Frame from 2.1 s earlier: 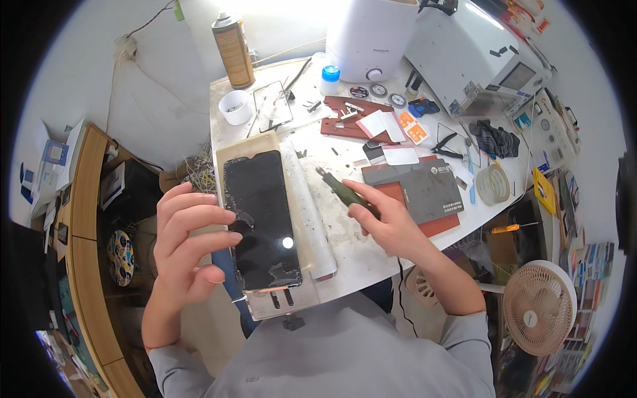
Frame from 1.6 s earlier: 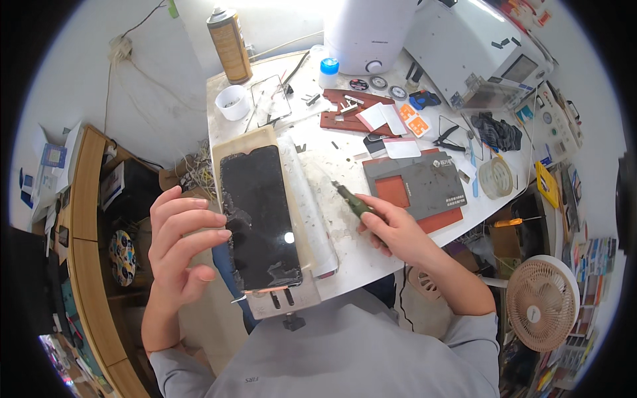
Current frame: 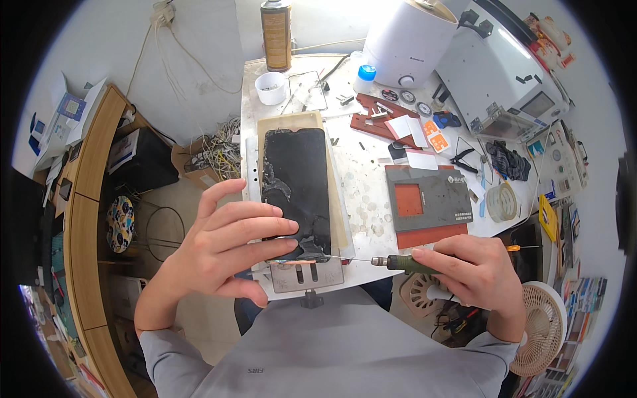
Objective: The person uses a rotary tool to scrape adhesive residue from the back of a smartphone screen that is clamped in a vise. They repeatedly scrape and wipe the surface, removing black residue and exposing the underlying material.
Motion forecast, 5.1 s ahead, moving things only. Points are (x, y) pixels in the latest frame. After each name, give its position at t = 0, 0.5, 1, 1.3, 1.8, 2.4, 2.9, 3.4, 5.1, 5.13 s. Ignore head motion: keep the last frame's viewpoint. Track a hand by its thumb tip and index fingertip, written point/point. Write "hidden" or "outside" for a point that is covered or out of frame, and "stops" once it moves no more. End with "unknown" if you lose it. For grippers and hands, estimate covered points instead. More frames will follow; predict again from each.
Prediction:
green rotary tool: (414, 264) (427, 230) (362, 189) (392, 210) (418, 246) (416, 254) (423, 240) (412, 252) (413, 263) (426, 259)
right hand: (438, 272)/(420, 253) (432, 250)/(426, 207) (364, 201)/(359, 182) (395, 229)/(391, 200) (432, 264)/(415, 233) (438, 268)/(419, 226) (439, 259)/(425, 223) (438, 264)/(415, 239) (432, 282)/(415, 236) (436, 280)/(420, 233)

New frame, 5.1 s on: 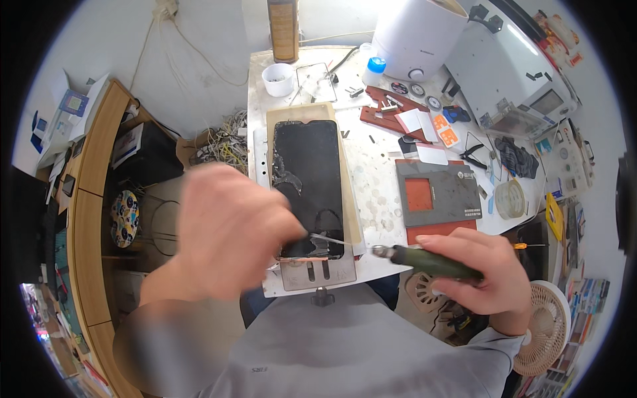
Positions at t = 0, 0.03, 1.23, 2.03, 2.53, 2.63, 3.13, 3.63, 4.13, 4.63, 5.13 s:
green rotary tool: (426, 261) (440, 257) (419, 246) (420, 251) (432, 241) (419, 248) (414, 254) (414, 257) (416, 261) (417, 262) (417, 255)
left hand: (269, 204)/(268, 203) (253, 188)/(251, 189) (277, 309)/(294, 234) (318, 262)/(316, 226) (256, 212)/(243, 208) (282, 250)/(268, 233) (288, 268)/(275, 252) (286, 265)/(275, 251) unknown
right hand: (444, 279)/(429, 233) (448, 277)/(435, 229) (447, 258)/(421, 230) (441, 270)/(424, 236) (450, 264)/(433, 225) (443, 266)/(424, 232) (440, 265)/(414, 236) (443, 266)/(416, 242) (440, 274)/(422, 249) (441, 276)/(422, 248) (442, 271)/(420, 240)

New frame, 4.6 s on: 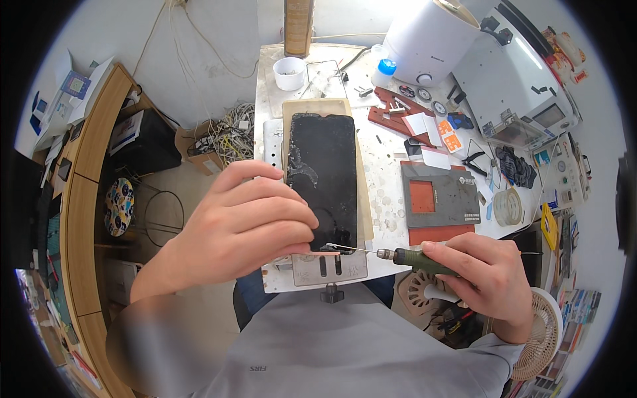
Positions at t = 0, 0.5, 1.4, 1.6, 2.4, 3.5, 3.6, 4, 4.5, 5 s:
green rotary tool: (422, 261) (423, 254) (465, 222) (465, 229) (459, 210) (485, 214) (491, 208) (475, 199) (466, 195) (464, 195)
black phone screen clamped on swivel vise plate: (322, 181) (322, 181) (322, 181) (322, 181) (322, 181) (334, 176) (328, 170) (348, 161) stops
left hand: (301, 252)/(300, 237) (310, 250)/(314, 232) (269, 65)/(256, 66) (291, 57)/(290, 50) (312, 300)/(328, 294) (407, 255)/(410, 237) (415, 228)/(415, 213) (362, 253)/(345, 174) (358, 279)/(359, 191) unknown
right hand: (444, 276)/(428, 247) (445, 271)/(428, 239) (463, 256)/(458, 201) (462, 261)/(458, 208) (454, 242)/(452, 187) (480, 240)/(486, 193) (485, 230)/(493, 185) (487, 220)/(482, 183) (483, 212)/(470, 178) (482, 212)/(469, 178)

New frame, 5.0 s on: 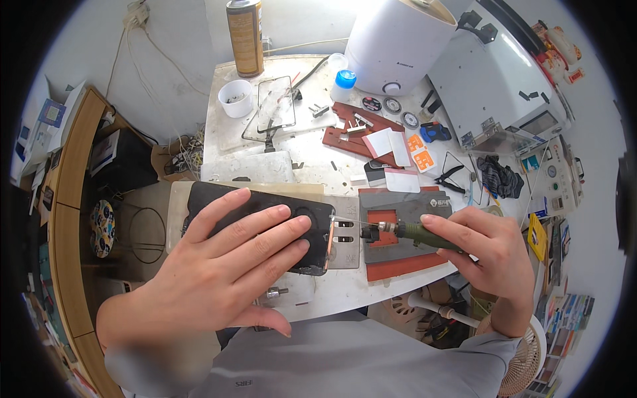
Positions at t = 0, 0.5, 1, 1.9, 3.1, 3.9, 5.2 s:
green rotary tool: (424, 236) (424, 236) (423, 235) (422, 243) (407, 284) (421, 265) (406, 286)
right hand: (447, 252)/(428, 220) (446, 253)/(428, 220) (444, 255)/(426, 222) (440, 257)/(422, 229) (429, 297)/(412, 270) (428, 289)/(421, 247) (430, 302)/(415, 275)

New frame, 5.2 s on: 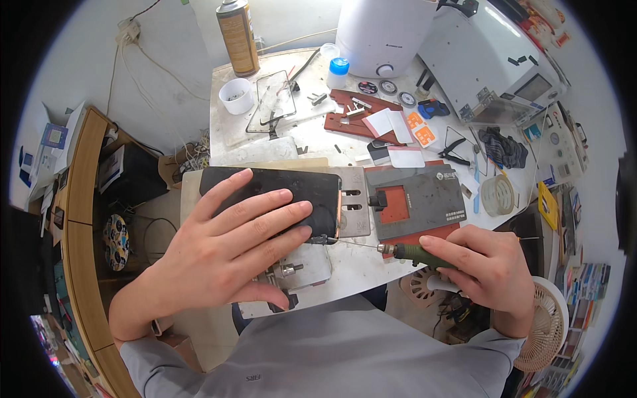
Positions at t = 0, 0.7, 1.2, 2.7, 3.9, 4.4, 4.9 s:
green rotary tool: (420, 256) (415, 262) (445, 237) (387, 157) (371, 152) (374, 161) (374, 168)
left hand: (288, 311)/(297, 232) (313, 269)/(319, 245) (216, 168)/(215, 165) (222, 106)/(232, 95) (228, 269)/(248, 193) (230, 270)/(248, 193) (234, 265)/(250, 192)
right hand: (446, 271)/(428, 241) (437, 278)/(418, 246) (449, 268)/(436, 213) (405, 185)/(380, 137) (399, 174)/(362, 133) (405, 182)/(368, 143) (403, 189)/(368, 149)

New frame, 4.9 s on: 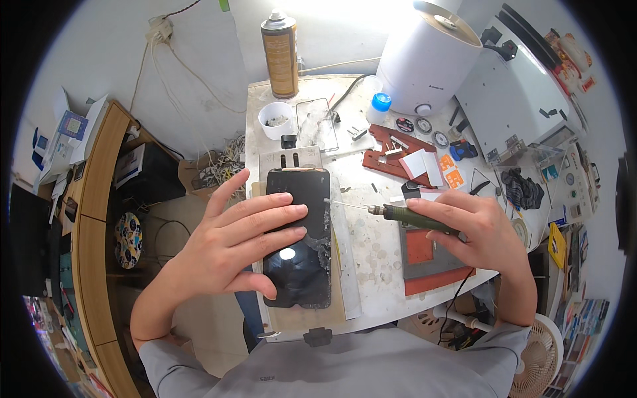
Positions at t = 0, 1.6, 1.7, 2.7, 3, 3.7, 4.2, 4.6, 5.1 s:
green rotary tool: (414, 218) (415, 231) (415, 231) (416, 231) (408, 240) (426, 207) (412, 201) (410, 204) (406, 247)
left hand: (282, 306)/(296, 233) (281, 313)/(291, 231) (281, 313)/(291, 231) (296, 279)/(289, 229) (315, 227)/(315, 219) (244, 107)/(236, 106) (260, 120)/(264, 120) (273, 278)/(286, 218) (291, 228)/(288, 224)
right hand: (435, 238)/(413, 202) (434, 249)/(411, 216) (434, 249)/(411, 217) (435, 254)/(416, 218) (429, 263)/(411, 223) (438, 235)/(420, 185) (433, 221)/(410, 183) (432, 225)/(407, 187) (431, 268)/(410, 229)

